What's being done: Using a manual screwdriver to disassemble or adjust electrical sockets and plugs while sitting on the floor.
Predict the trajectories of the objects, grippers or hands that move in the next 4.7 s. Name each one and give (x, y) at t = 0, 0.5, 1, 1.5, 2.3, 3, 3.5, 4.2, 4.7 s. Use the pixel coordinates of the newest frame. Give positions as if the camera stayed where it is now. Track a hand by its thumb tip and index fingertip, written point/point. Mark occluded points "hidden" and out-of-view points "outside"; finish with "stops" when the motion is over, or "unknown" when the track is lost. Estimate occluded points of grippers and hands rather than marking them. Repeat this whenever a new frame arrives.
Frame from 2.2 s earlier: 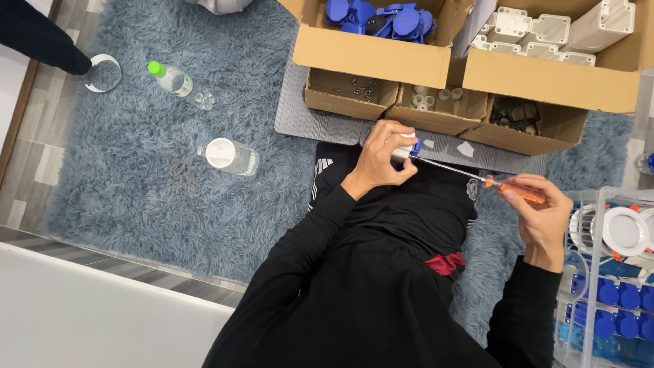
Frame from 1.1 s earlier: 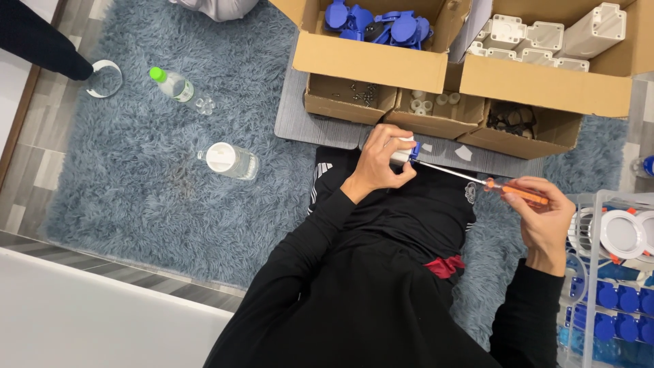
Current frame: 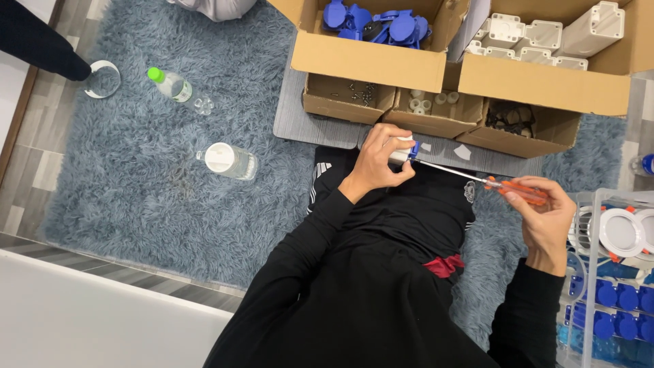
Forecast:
left hand: (406, 161)/(411, 144) (405, 161)/(410, 145) (406, 162)/(410, 145) (409, 161)/(411, 145) (364, 107)/(366, 104) (405, 170)/(411, 136) (395, 174)/(411, 155) (406, 164)/(407, 159) (407, 166)/(408, 157)
right hand: (509, 199)/(526, 185) (512, 195)/(521, 181) (515, 192)/(518, 181) (512, 205)/(522, 194) (526, 209)/(536, 199) (529, 206)/(533, 192) (539, 200)/(536, 191) (528, 199)/(524, 191) (522, 194)/(518, 187)

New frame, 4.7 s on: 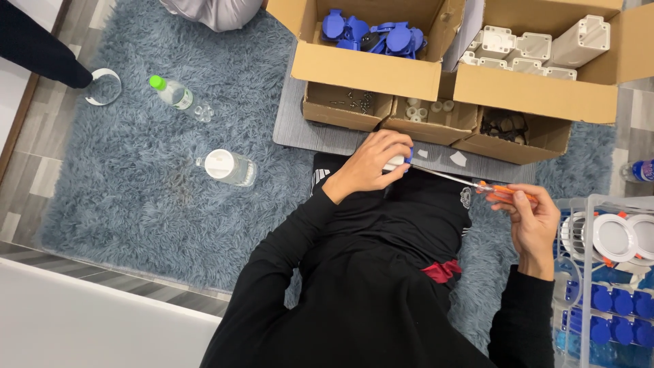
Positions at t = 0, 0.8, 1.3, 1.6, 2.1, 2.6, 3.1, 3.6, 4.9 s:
right hand: (518, 194)/(514, 187) (512, 188)/(500, 180) (494, 204)/(506, 183) (501, 191)/(500, 184) (509, 186)/(499, 179) (496, 203)/(512, 180) (497, 201)/(508, 188) (503, 194)/(506, 186) (505, 202)/(510, 193)

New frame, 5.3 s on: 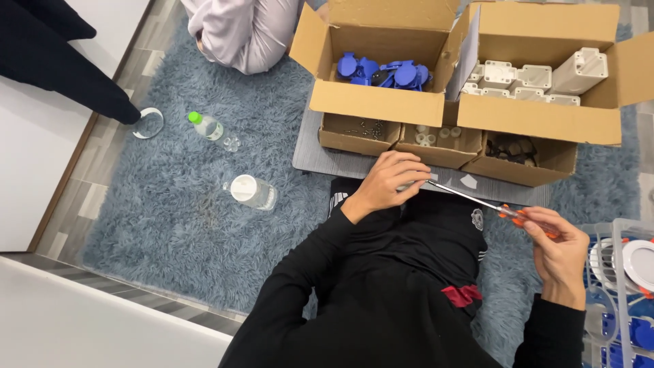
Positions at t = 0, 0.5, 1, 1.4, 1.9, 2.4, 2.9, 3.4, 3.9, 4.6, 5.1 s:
left hand: (421, 182)/(428, 175) (372, 131)/(371, 131) (403, 177)/(404, 164) (414, 189)/(415, 158) (410, 186)/(418, 156) (412, 190)/(422, 172) (419, 186)/(423, 174) (420, 187)/(426, 178) (415, 188)/(424, 179) stops
right hand: (528, 228)/(533, 218) (535, 231)/(540, 221) (528, 237)/(537, 222) (533, 224)/(536, 212) (536, 226)/(540, 216) (535, 223)/(539, 217) (533, 223)/(537, 216) (540, 210)/(532, 207) (514, 227)/(525, 210) (523, 210)/(512, 203) (511, 223)/(520, 206)

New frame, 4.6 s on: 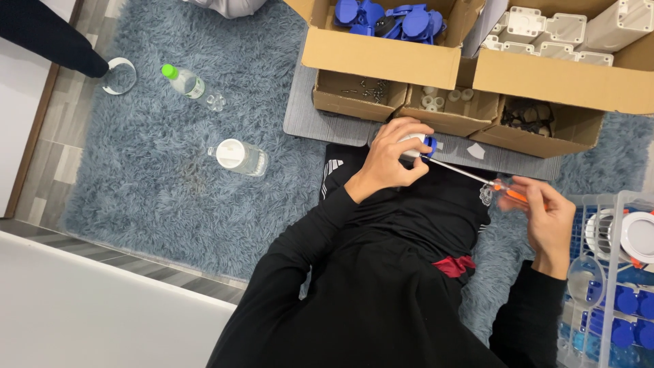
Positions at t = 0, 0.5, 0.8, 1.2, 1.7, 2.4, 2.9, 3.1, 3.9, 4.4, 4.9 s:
orange-handled screwdriver: (493, 184) (495, 182) (495, 185) (497, 185) (497, 187) (504, 189) (515, 189) (516, 189) (512, 179) (513, 181) (503, 185)
left hand: (417, 161)/(425, 154) (418, 158)/(424, 154) (419, 160)/(425, 154) (421, 160)/(426, 154) (420, 160)/(426, 154) (422, 160)/(427, 152) (417, 144)/(421, 139) (389, 110)/(391, 105) (426, 165)/(428, 129) (417, 166)/(431, 141) (424, 163)/(428, 151)
right hand: (529, 187)/(517, 179) (514, 200)/(526, 182) (522, 192)/(524, 182) (532, 184)/(521, 181) (535, 186)/(525, 181) (528, 206)/(537, 197) (544, 205)/(551, 198) (544, 205)/(551, 199) (544, 200)/(552, 190) (550, 196)/(556, 188) (540, 197)/(545, 190)

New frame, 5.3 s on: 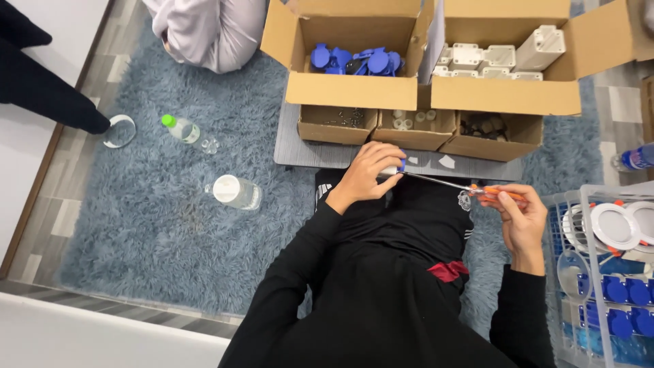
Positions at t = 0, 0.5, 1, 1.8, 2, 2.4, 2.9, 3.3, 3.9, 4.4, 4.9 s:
right hand: (505, 196)/(505, 189) (499, 192)/(496, 188) (487, 193)/(487, 185) (490, 195)/(496, 181) (497, 184)/(486, 183) (485, 196)/(493, 182) (487, 193)/(492, 182) (491, 181)/(487, 178) (488, 184)/(486, 184) (499, 183)/(487, 182) (498, 188)/(490, 183)

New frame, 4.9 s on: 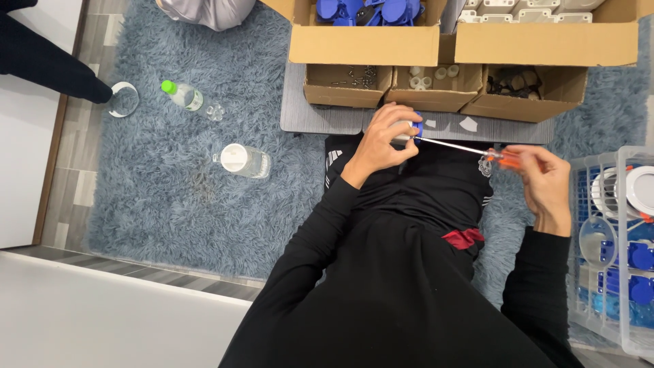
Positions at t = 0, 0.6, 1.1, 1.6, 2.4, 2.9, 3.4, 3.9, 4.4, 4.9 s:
orange-handled screwdriver: (487, 154) (489, 153) (490, 155) (501, 155) (406, 201) (408, 202) (410, 202) (407, 203) (405, 205) (405, 208)
left hand: (412, 141)/(413, 136) (412, 140)/(412, 136) (413, 141)/(410, 136) (421, 140)/(426, 132) (382, 84)/(375, 81) (524, 357)/outside outside outside (425, 364)/outside (425, 358)/outside
right hand: (522, 154)/(514, 148) (521, 149)/(512, 148) (513, 167)/(520, 154) (525, 169)/(533, 158) (426, 205)/(426, 195) (426, 207)/(423, 196) (428, 208)/(425, 197) (426, 210)/(425, 201) (427, 212)/(425, 202) (429, 218)/(419, 201)

